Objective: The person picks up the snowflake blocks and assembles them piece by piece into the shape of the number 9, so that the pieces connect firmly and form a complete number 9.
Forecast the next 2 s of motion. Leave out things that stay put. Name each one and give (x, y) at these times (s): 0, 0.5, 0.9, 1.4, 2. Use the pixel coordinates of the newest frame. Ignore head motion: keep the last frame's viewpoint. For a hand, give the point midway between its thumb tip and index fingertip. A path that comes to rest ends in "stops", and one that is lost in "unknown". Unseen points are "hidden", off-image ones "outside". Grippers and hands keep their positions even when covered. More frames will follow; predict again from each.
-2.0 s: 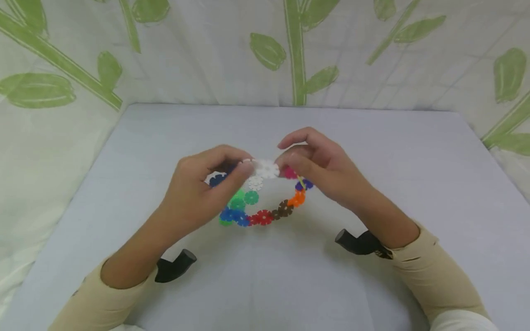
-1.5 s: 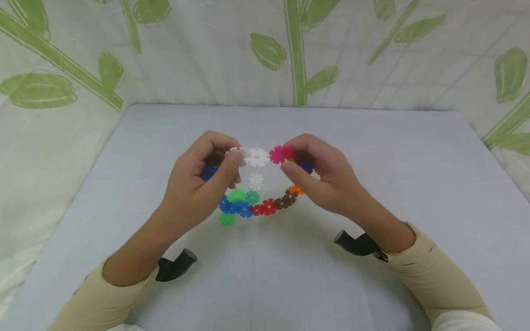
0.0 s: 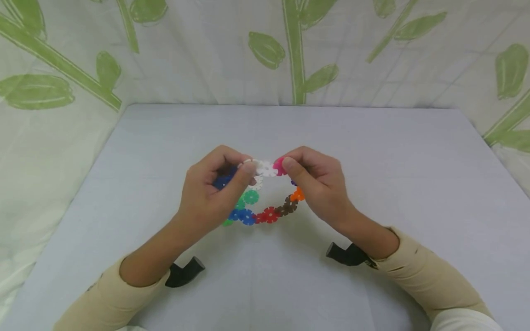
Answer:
multicolored snowflake block assembly: (260, 193) (260, 196) (248, 188) (249, 137) (210, 166)
left hand: (249, 169) (250, 171) (243, 164) (236, 155) (244, 146)
right hand: (278, 164) (277, 167) (271, 169) (290, 140) (258, 168)

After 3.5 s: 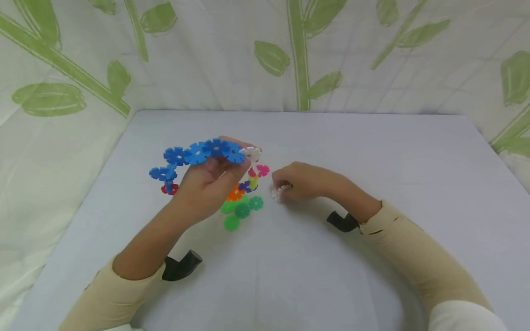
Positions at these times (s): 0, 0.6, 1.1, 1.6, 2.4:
multicolored snowflake block assembly: (211, 168) (216, 169) (219, 171) stops
white snowflake block: (282, 188) (281, 169) (278, 172) stops
left hand: (246, 160) (251, 168) (253, 172) (256, 177) (253, 173)
right hand: (277, 195) (277, 170) (275, 172) (273, 176) (265, 183)

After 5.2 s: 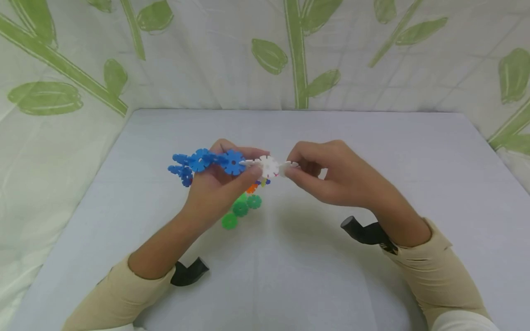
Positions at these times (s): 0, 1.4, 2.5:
multicolored snowflake block assembly: (222, 170) (208, 176) (196, 168)
white snowflake block: (267, 167) (261, 167) (245, 168)
white snowflake block: (289, 165) (277, 164) (263, 171)
right hand: (287, 177) (269, 176) (246, 195)

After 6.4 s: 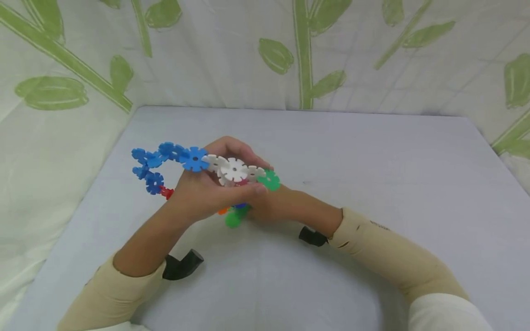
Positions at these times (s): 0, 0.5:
dark green snowflake block: (243, 211) (262, 193)
right hand: (239, 202) (263, 198)

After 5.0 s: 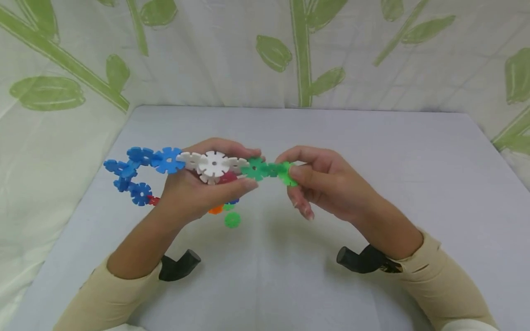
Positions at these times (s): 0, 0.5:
multicolored snowflake block assembly: (174, 177) (163, 172)
white snowflake block: (237, 165) (228, 159)
left hand: (249, 167) (238, 158)
right hand: (281, 173) (269, 164)

